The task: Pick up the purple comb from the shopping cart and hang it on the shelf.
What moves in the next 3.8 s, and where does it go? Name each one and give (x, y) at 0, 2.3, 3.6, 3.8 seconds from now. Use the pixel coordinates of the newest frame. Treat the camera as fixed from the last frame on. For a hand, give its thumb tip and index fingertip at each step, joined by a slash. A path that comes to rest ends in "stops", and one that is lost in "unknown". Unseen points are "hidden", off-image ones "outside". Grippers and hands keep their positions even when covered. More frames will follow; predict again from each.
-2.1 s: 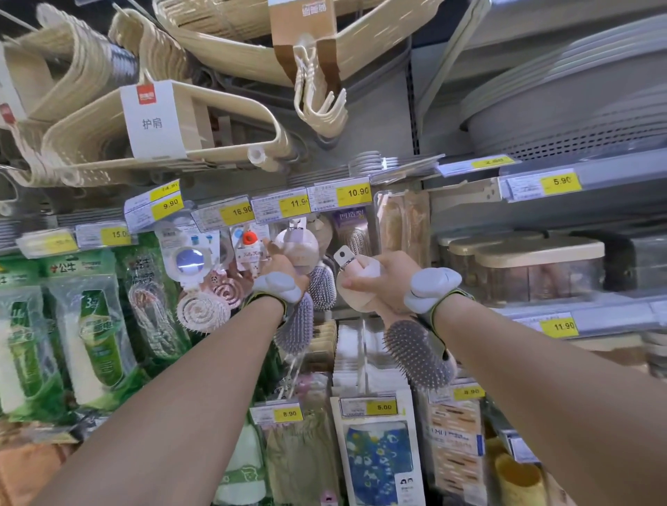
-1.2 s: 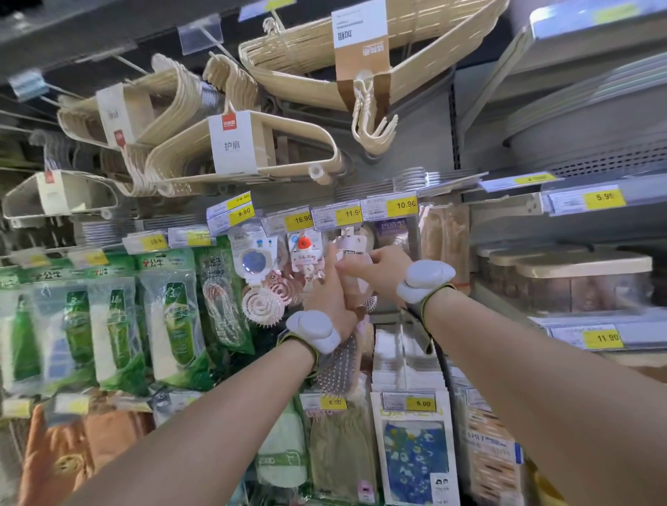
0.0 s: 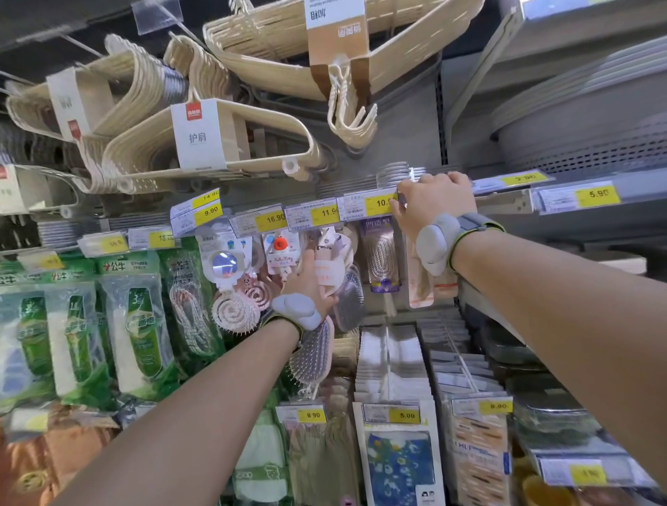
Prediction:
beige hairbrush with round tag: (321, 318) (340, 286) (338, 298) (338, 298)
left hand: (342, 287)/(313, 253) (332, 273)/(319, 245) outside outside
right hand: (395, 193)/(402, 188) (401, 195)/(395, 182) outside outside

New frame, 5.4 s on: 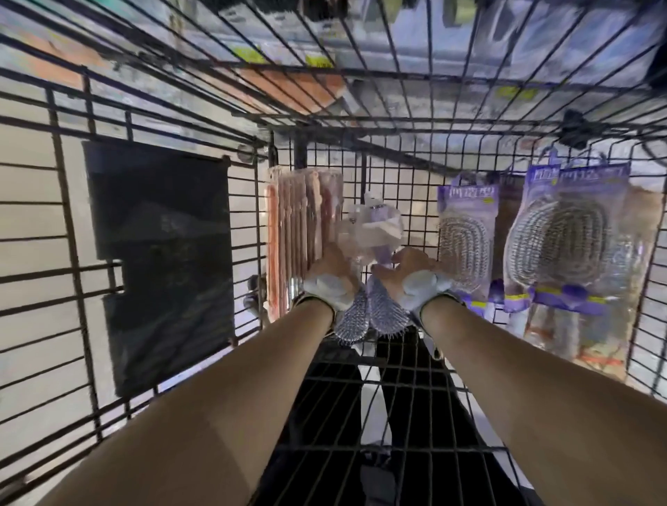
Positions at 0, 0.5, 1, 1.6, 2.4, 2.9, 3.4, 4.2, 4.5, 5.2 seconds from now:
white hairbrush with round tag: hidden hidden (357, 284) (369, 418) hidden hidden hidden hidden hidden hidden
purple hairbrush with round tag: (384, 273) (410, 281) (457, 294) hidden hidden hidden hidden hidden hidden hidden
right hand: (373, 263)/(387, 275) (405, 276)/(410, 289) (436, 281)/(445, 290) (624, 277)/outside unknown

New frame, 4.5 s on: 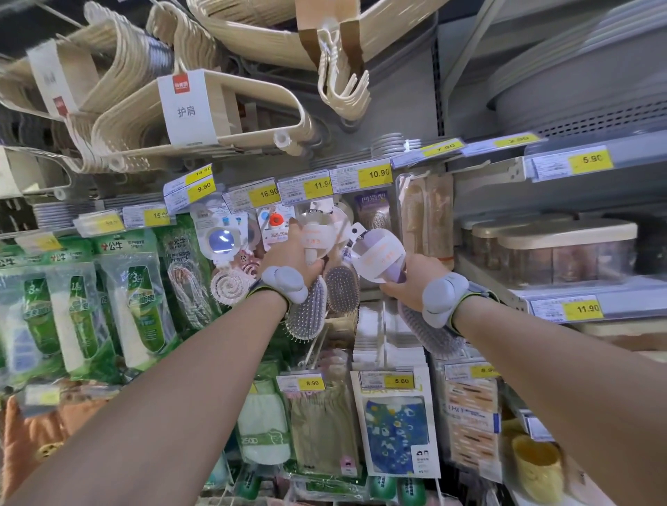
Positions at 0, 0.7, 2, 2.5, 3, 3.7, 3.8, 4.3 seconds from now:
white hairbrush with round tag: (312, 273) (324, 265) (336, 276) (336, 276) (336, 276) hidden hidden hidden
purple hairbrush with round tag: (406, 289) (407, 293) (324, 271) (322, 268) (330, 260) (335, 256) stops
left hand: (318, 258)/(291, 221) (328, 257)/(298, 232) (324, 245)/(319, 243) (326, 236)/(317, 244) (327, 233)/(322, 241) (332, 288)/(320, 295) (334, 309)/(327, 318) (357, 440)/(347, 459)
right hand: (387, 284)/(403, 287) (391, 286)/(406, 289) (330, 247)/(354, 282) (348, 244)/(361, 277) (371, 246)/(376, 285) (369, 307)/(372, 332) (368, 324)/(372, 349) (406, 436)/(408, 460)

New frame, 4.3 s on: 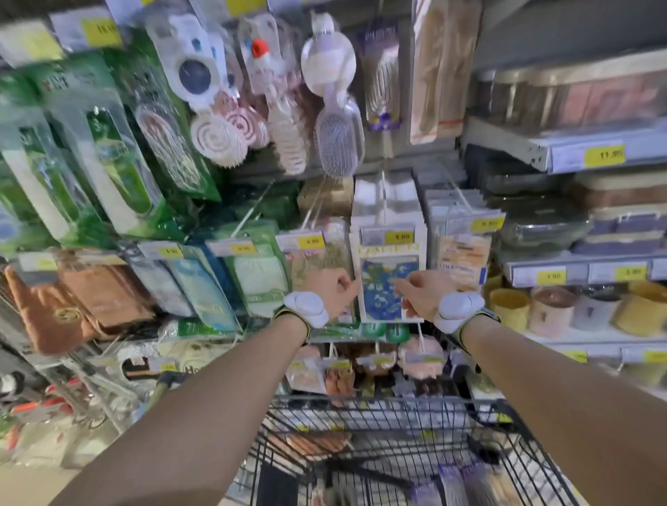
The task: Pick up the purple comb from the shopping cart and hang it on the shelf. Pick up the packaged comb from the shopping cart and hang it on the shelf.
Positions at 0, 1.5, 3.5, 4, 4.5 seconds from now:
comb in purple package: (453, 487) (453, 487) hidden hidden (344, 362)
comb in purple package: (477, 485) (477, 485) (435, 469) (413, 416) (400, 276)
left hand: (357, 285)/(348, 299) outside unknown
right hand: (402, 281)/(403, 300) outside (471, 496)/(478, 482) (461, 410)/(462, 399) (474, 291)/(467, 276)

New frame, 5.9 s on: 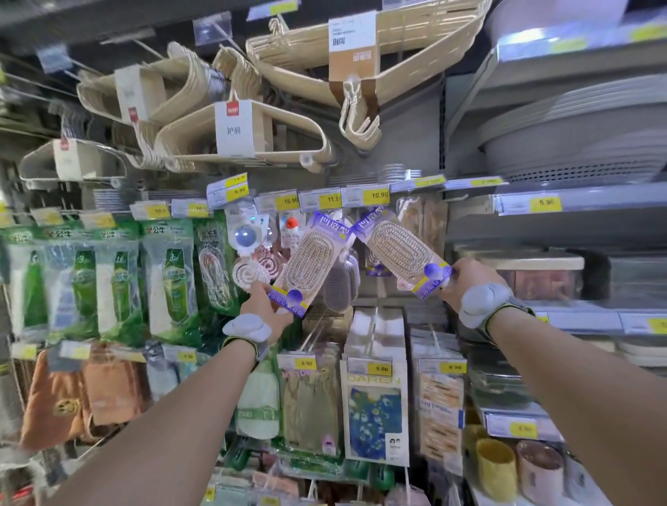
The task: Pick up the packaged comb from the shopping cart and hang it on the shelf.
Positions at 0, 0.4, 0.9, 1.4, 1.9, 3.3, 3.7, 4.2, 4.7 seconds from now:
comb in purple package: (311, 266) (314, 271) (346, 259) (357, 259) (346, 254) (370, 258) stops
comb in purple package: (401, 251) (404, 254) (426, 258) (439, 259) (429, 249) (404, 247) (405, 251) (387, 251) (374, 249)
left hand: (287, 312)/(272, 293) (290, 317)/(277, 300) (323, 302)/(309, 284) (334, 305)/(321, 284) (334, 297)/(317, 281) (346, 255)/(344, 243) (337, 230)/(350, 197) (332, 222)/(349, 187) (333, 223)/(347, 193)
right hand: (443, 293)/(453, 288) (454, 288)/(457, 289) (476, 299)/(479, 298) (488, 293)/(492, 292) (469, 287)/(478, 290) (434, 280)/(453, 279) (431, 285)/(448, 286) (399, 294)/(416, 299) (374, 293)/(396, 292)

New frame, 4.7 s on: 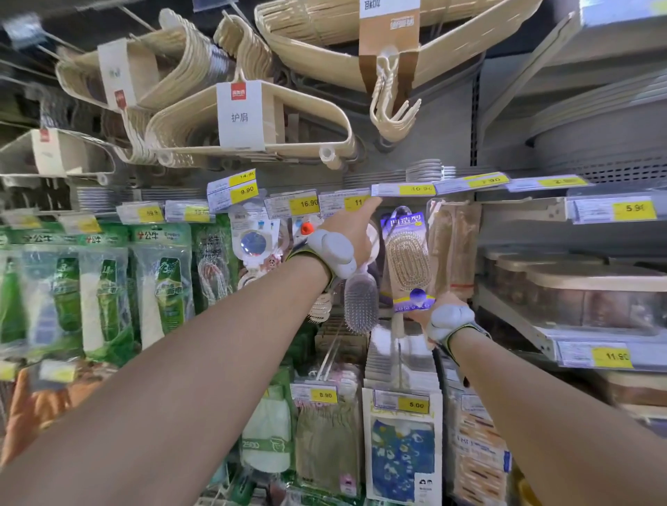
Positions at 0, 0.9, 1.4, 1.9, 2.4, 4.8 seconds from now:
left hand: (362, 233)/(379, 195) (370, 304)/(380, 260) (376, 437)/(368, 404) outside outside outside
right hand: (406, 314)/(430, 311) (428, 343)/(432, 356) (426, 445)/(430, 458) outside outside unknown

